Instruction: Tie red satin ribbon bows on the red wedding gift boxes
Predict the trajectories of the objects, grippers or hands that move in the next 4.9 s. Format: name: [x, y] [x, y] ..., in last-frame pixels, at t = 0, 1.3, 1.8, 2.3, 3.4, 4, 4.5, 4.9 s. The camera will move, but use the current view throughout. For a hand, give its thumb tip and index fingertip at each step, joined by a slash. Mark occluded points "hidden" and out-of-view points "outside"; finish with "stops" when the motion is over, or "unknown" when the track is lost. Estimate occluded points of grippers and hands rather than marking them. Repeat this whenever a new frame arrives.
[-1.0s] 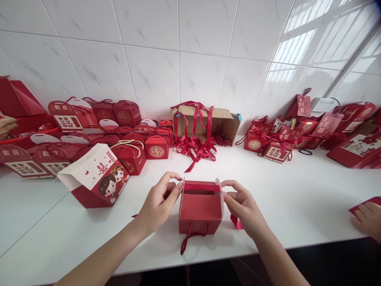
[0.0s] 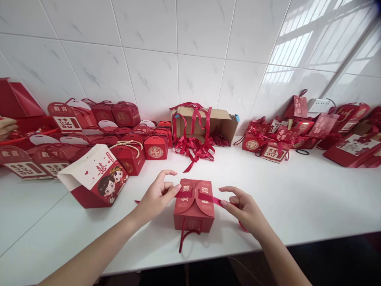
red satin ribbon: [199, 196] [200, 195] [197, 187] [197, 187] [197, 186] [196, 186] [196, 184] [195, 190]
left hand: [181, 183]/[180, 177] [179, 189]/[180, 184] [165, 202]/[166, 205] [160, 198]/[158, 180] [137, 189]/[139, 177] [138, 186]/[137, 173] [125, 181]/[122, 181] [141, 143]/[140, 139]
right hand: [221, 200]/[218, 193] [221, 192]/[231, 195] [232, 193]/[234, 196] [223, 202]/[218, 189] [236, 178]/[236, 177] [234, 184]/[239, 180] [245, 176]/[246, 178] [258, 141]/[259, 140]

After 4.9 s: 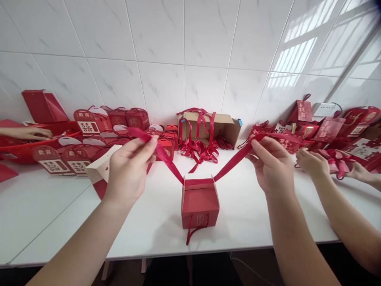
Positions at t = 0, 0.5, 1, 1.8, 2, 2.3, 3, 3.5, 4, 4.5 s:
red satin ribbon: [199, 182] [199, 182] [201, 183] [205, 135] [205, 144] [201, 148] [200, 143] [200, 189] stops
left hand: [157, 141]/[155, 139] [185, 122]/[186, 127] [189, 114]/[191, 126] [216, 140]/[213, 141] [202, 142]/[206, 132] [192, 135]/[203, 133] [187, 132]/[189, 124] [143, 190]/[150, 174] [190, 187]/[183, 181] [194, 190]/[184, 181]
right hand: [255, 141]/[255, 141] [229, 122]/[227, 125] [237, 120]/[234, 127] [217, 138]/[216, 141] [217, 143]/[212, 147] [213, 149]/[205, 154] [219, 147]/[210, 148] [256, 189]/[258, 197] [217, 185]/[214, 178] [209, 194]/[203, 179]

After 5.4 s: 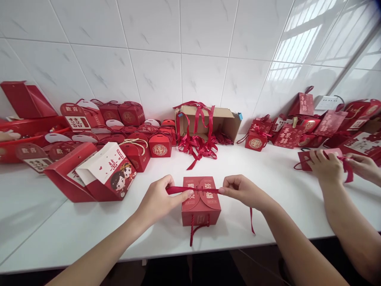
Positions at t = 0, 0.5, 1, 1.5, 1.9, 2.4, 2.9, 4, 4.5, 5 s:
red gift box with gold lettering: [201, 203] [206, 210] [201, 213] [200, 211] [202, 211] [197, 208] [198, 209] [198, 207] [199, 210] [196, 219]
red satin ribbon: [199, 189] [213, 185] [206, 179] [200, 184] [196, 182] [204, 176] [201, 181] [201, 178] [203, 183] [201, 196]
left hand: [190, 191]/[168, 191] [207, 192]/[199, 183] [201, 176]/[196, 171] [192, 185]/[184, 184] [190, 177]/[183, 194] [204, 154]/[207, 161] [199, 186]/[196, 188] [197, 183]/[198, 180] [201, 188]/[204, 185] [200, 191]/[203, 187]
right hand: [218, 191]/[230, 197] [233, 185]/[228, 186] [211, 186]/[208, 186] [205, 184]/[203, 188] [202, 181]/[202, 184] [200, 182]/[205, 196] [203, 179]/[211, 180] [202, 183]/[198, 188] [207, 191]/[201, 189] [216, 201]/[203, 190]

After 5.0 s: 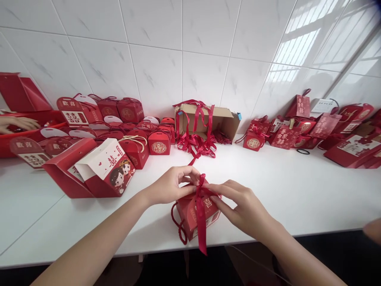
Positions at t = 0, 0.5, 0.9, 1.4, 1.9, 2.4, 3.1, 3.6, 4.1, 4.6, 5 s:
red gift box with gold lettering: [197, 213] [199, 212] [201, 207] [201, 207] [203, 208] [201, 209] [201, 210] [199, 210] [199, 209] [201, 206] [198, 205]
red satin ribbon: [201, 192] [201, 191] [200, 191] [200, 193] [201, 192] [201, 192] [203, 189] [204, 189] [204, 188] stops
left hand: [199, 188]/[203, 184] [197, 189]/[202, 187] [191, 187]/[195, 184] [198, 188]/[194, 195] [201, 193]/[196, 193] [201, 182]/[198, 192] [205, 189]/[200, 189] [204, 182]/[196, 188] [208, 194]/[199, 183] [206, 185]/[198, 182] [207, 180]/[198, 180]
right hand: [215, 197]/[203, 186] [207, 189]/[203, 180] [219, 188]/[213, 191] [217, 189]/[211, 192] [219, 188]/[213, 191] [221, 197]/[200, 190] [217, 188]/[208, 186] [213, 186]/[206, 182] [217, 183]/[211, 180] stops

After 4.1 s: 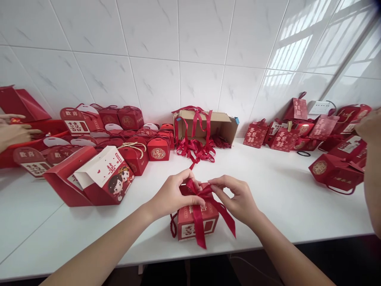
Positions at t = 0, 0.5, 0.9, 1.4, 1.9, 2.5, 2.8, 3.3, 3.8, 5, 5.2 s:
red gift box with gold lettering: [197, 216] [199, 213] [196, 212] [197, 211] [196, 211] [193, 211] [194, 210] [204, 201] [272, 145] [266, 143] [266, 143]
red satin ribbon: [202, 194] [202, 193] [202, 191] [200, 194] [196, 196] [191, 196] [193, 195] [208, 183] [268, 130] [269, 137] [269, 137]
red gift box with round gold emblem: [158, 149] [158, 149] [158, 149] [158, 149] [158, 149] [158, 149] [158, 149] [158, 149] [158, 149] [162, 150] [166, 155]
left hand: [206, 200]/[196, 190] [204, 191]/[196, 188] [205, 187]/[195, 187] [203, 194]/[197, 189] [195, 188]/[188, 198] [189, 189]/[183, 198] [190, 188]/[184, 196] [184, 178]/[186, 168] [186, 179]/[185, 173] [167, 146]/[161, 142] [164, 153]/[170, 145]
right hand: [215, 188]/[209, 186] [216, 187]/[209, 185] [215, 186]/[209, 185] [218, 186]/[215, 183] [210, 187]/[204, 182] [198, 197]/[194, 198] [199, 197]/[195, 199] [213, 181]/[211, 184] [248, 138]/[245, 139] unknown

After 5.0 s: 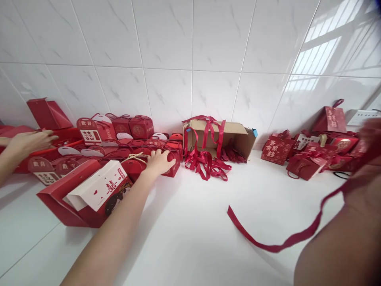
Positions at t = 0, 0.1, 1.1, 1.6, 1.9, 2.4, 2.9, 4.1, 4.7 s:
red gift box with round gold emblem: [170, 164] [173, 171] [192, 201] [191, 201] [191, 202] [192, 203] [192, 202] [197, 211] [199, 211]
red satin ribbon: hidden hidden [237, 222] [231, 220] [228, 216] [218, 217] [230, 170] [217, 204] [219, 205]
left hand: [176, 160]/[170, 154] [172, 169]/[178, 159] [198, 189]/[200, 182] [201, 184]/[199, 184] [200, 177]/[198, 181] [195, 161]/[194, 165] [193, 192]/[193, 178] [190, 188]/[198, 176] [192, 186]/[197, 172]

